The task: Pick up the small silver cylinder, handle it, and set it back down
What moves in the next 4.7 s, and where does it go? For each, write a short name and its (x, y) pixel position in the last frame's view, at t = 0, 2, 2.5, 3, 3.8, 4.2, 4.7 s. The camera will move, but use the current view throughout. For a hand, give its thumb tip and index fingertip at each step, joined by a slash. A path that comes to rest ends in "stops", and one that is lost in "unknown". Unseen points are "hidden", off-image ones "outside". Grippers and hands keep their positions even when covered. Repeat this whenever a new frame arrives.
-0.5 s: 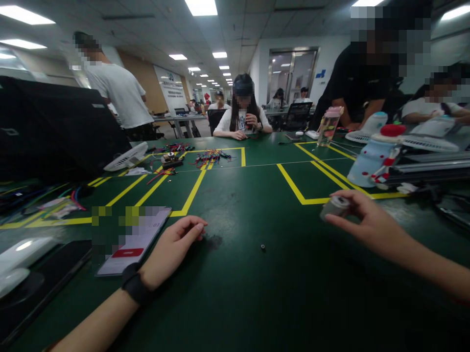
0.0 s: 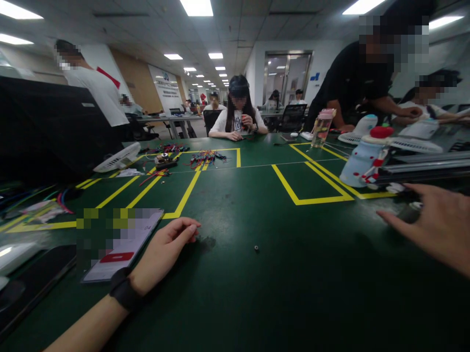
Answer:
small silver cylinder: (410, 212) (410, 212) (410, 212) (349, 223) (263, 237) (265, 236) (270, 234)
tiny dark metal gear: (256, 248) hidden hidden hidden (263, 233) (264, 232) hidden
left hand: (197, 226)/(200, 226) (196, 228)/(199, 228) (195, 228)/(199, 228) (197, 228)/(200, 228) (235, 241)/(242, 226) (257, 222)/(260, 226) (255, 245)/(262, 238)

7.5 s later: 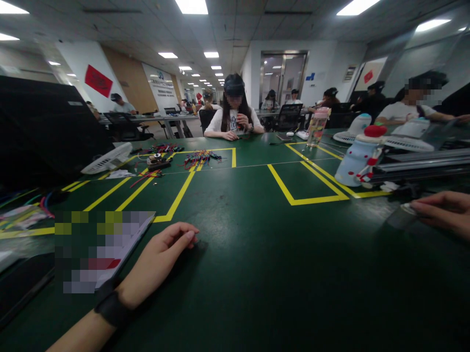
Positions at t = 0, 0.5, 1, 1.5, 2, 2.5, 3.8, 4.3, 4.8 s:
small silver cylinder: (402, 216) (402, 216) (401, 214) (401, 214) (297, 225) (256, 242) (374, 204) (386, 210) (386, 210)
tiny dark metal gear: hidden hidden hidden hidden hidden (256, 236) (255, 250) (255, 250) hidden
left hand: (195, 232)/(199, 234) (196, 232)/(199, 234) (195, 233)/(199, 234) (196, 232)/(199, 235) (197, 231)/(201, 233) (219, 236)/(225, 230) (175, 231)/(180, 231) (184, 235)/(187, 236) (187, 237)/(191, 239)

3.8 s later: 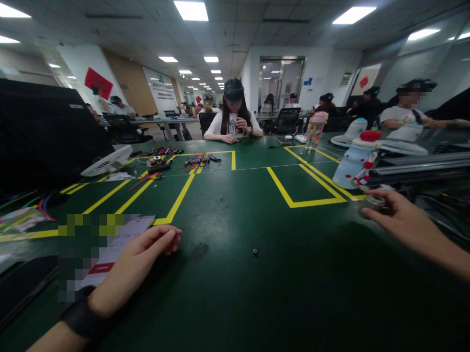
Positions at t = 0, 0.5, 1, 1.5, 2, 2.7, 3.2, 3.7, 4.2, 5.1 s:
small silver cylinder: (371, 206) (383, 213) (383, 213) (383, 213) (383, 213) (385, 216) (266, 239) (258, 245) (266, 244) (378, 209)
left hand: (176, 234)/(181, 234) (185, 238)/(187, 239) (188, 240)/(192, 242) (188, 241)/(192, 243) (188, 241)/(191, 244) (188, 241)/(192, 245) (233, 235)/(239, 235) (262, 238)/(264, 239) (247, 222)/(249, 225) (177, 225)/(183, 225)
right hand: (363, 210)/(367, 195) (273, 259)/(264, 240) (382, 201)/(386, 198) (395, 207)/(396, 203) (393, 205)/(398, 203) (385, 220)/(391, 209) (270, 249)/(264, 227) (255, 263)/(256, 228) (268, 258)/(257, 239) (367, 210)/(372, 200)

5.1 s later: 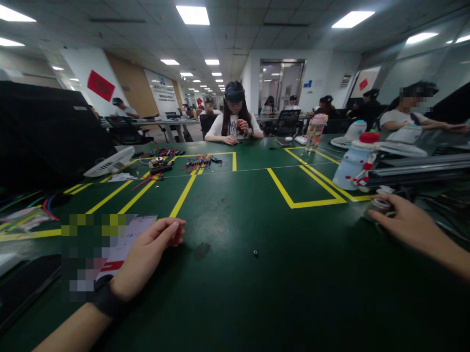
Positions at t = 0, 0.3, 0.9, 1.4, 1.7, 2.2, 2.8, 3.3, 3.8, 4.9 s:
small silver cylinder: (376, 209) (382, 213) (382, 213) (382, 213) (382, 213) (384, 213) (257, 246) (258, 247) (269, 240) (387, 211)
tiny dark metal gear: (256, 253) (256, 253) hidden hidden hidden hidden (257, 240) (258, 239) hidden (256, 255)
left hand: (179, 225)/(185, 224) (182, 225)/(187, 225) (186, 227)/(191, 229) (188, 228)/(192, 230) (187, 229)/(191, 231) (187, 230)/(192, 230) (186, 230)/(191, 230) (253, 239)/(261, 239) (249, 239)/(253, 241) (178, 226)/(183, 223)
right hand: (366, 210)/(370, 200) (354, 212)/(366, 190) (342, 197)/(339, 194) unknown

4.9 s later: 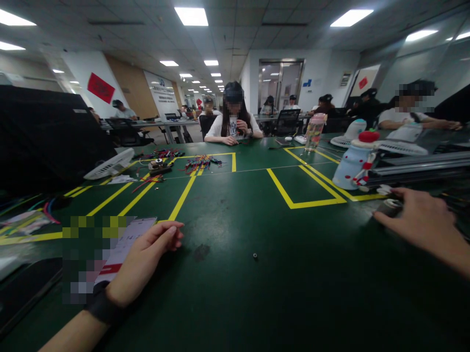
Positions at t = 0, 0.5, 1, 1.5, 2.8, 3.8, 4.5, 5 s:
small silver cylinder: (388, 209) (388, 209) (388, 209) (388, 209) (257, 246) (269, 242) (370, 206) (382, 213)
tiny dark metal gear: (256, 256) hidden hidden hidden (257, 239) hidden (256, 256) (256, 256)
left hand: (178, 228)/(183, 225) (185, 232)/(190, 230) (187, 233)/(191, 230) (187, 235)/(192, 230) (186, 234)/(189, 226) (253, 252)/(257, 253) (175, 224)/(180, 224) (182, 226)/(185, 227)
right hand: (370, 211)/(385, 193) (256, 257)/(255, 254) (395, 199)/(398, 200) (392, 199)/(397, 202) (262, 259)/(255, 238) (272, 255)/(265, 234) (360, 210)/(368, 198) (270, 264)/(263, 245)

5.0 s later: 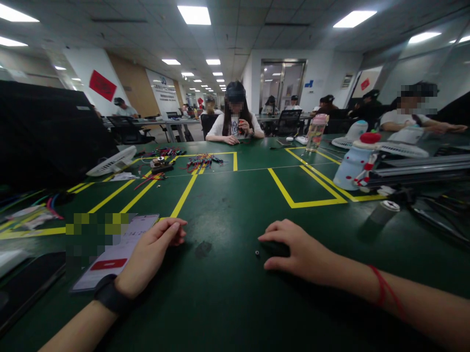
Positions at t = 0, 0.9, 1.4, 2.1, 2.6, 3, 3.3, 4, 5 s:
small silver cylinder: (384, 212) (384, 212) (384, 212) (384, 212) (334, 213) (264, 245) (263, 246) (268, 243) (378, 211)
tiny dark metal gear: (257, 253) hidden hidden hidden hidden (265, 239) (263, 239) (260, 252) (256, 252)
left hand: (184, 223)/(188, 224) (182, 227)/(187, 226) (182, 227)/(187, 226) (182, 227)/(188, 226) (183, 227)/(188, 227) (188, 229)/(191, 224) (248, 242)/(255, 232) (262, 257)/(260, 250) (185, 230)/(188, 224)
right hand: (271, 262)/(264, 243) (391, 199)/(393, 204) (389, 203)/(391, 202) (385, 202)/(385, 196) (333, 218)/(336, 202) (264, 263)/(261, 234) (262, 267)/(261, 237) (265, 259)/(265, 237) (260, 265)/(253, 248)

